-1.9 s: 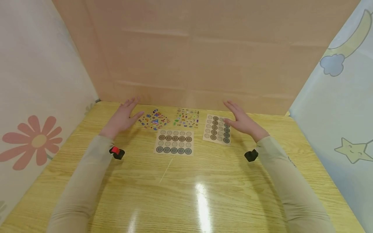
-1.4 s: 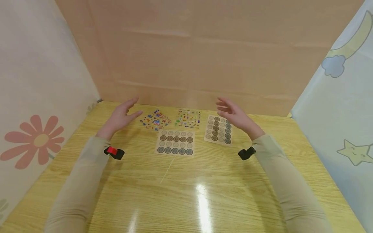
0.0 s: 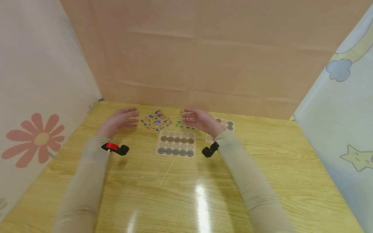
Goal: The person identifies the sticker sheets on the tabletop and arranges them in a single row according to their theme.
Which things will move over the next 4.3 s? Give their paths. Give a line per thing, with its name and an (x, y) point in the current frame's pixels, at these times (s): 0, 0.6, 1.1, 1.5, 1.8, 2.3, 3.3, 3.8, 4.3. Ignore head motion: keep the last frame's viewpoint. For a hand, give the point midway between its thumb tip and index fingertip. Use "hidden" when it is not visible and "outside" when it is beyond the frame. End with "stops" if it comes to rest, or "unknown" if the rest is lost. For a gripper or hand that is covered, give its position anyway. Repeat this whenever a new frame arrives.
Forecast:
left hand: (138, 111) (138, 113) (137, 112) (137, 112) (138, 112) (136, 113) (145, 117) (144, 114) unknown
right hand: (188, 110) (183, 113) stops

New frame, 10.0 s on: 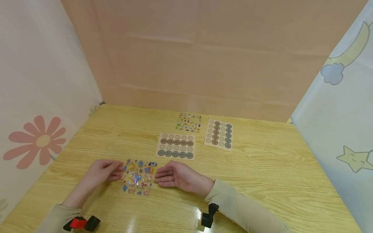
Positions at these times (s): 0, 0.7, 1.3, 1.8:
left hand: (121, 166) (118, 161) (121, 157) unknown
right hand: (162, 172) (162, 171) (165, 165) unknown

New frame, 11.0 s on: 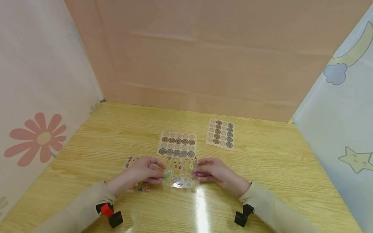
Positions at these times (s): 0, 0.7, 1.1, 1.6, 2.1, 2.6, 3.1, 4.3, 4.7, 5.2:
clear sticker sheet with small colorful icons: (181, 173) (178, 178) stops
left hand: (166, 173) (163, 181) (162, 182) (161, 181) (160, 182) (159, 182) (160, 182) (162, 179) (164, 170) (159, 142)
right hand: (198, 170) (196, 175) (196, 176) (197, 174) (200, 174) (200, 174) (200, 174) (195, 164) (201, 156) (207, 141)

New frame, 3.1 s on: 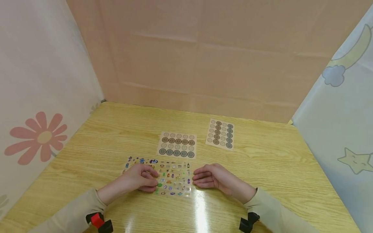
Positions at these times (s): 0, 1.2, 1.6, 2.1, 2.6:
left hand: (160, 182) (162, 179) (164, 169) (159, 142) unknown
right hand: (200, 174) (195, 164) (201, 156) (206, 141) unknown

